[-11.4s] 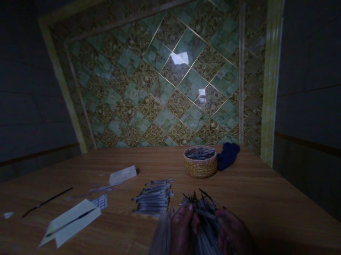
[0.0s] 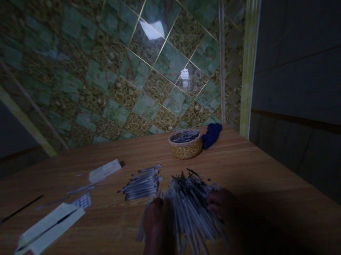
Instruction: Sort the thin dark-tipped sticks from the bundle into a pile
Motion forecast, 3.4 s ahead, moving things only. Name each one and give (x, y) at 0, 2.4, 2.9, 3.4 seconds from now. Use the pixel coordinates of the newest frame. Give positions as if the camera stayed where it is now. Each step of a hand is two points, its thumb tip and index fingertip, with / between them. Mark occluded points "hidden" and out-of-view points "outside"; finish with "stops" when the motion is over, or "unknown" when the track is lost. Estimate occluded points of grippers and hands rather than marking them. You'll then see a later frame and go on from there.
right hand: (209, 207)/(209, 209) (230, 183)/(231, 183) (229, 183)/(230, 184) (219, 182)/(224, 193)

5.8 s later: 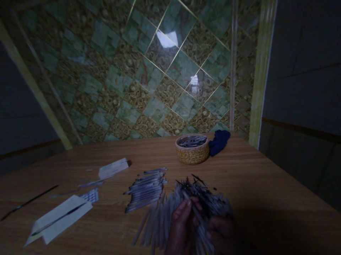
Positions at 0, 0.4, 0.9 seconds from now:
thin translucent grey stick: (198, 214) (173, 212) (163, 215)
left hand: (192, 201)/(196, 201) (171, 198)/(175, 198) (157, 192)/(161, 196)
right hand: (206, 233)/(209, 240) (177, 228)/(172, 239) (204, 223)/(205, 232)

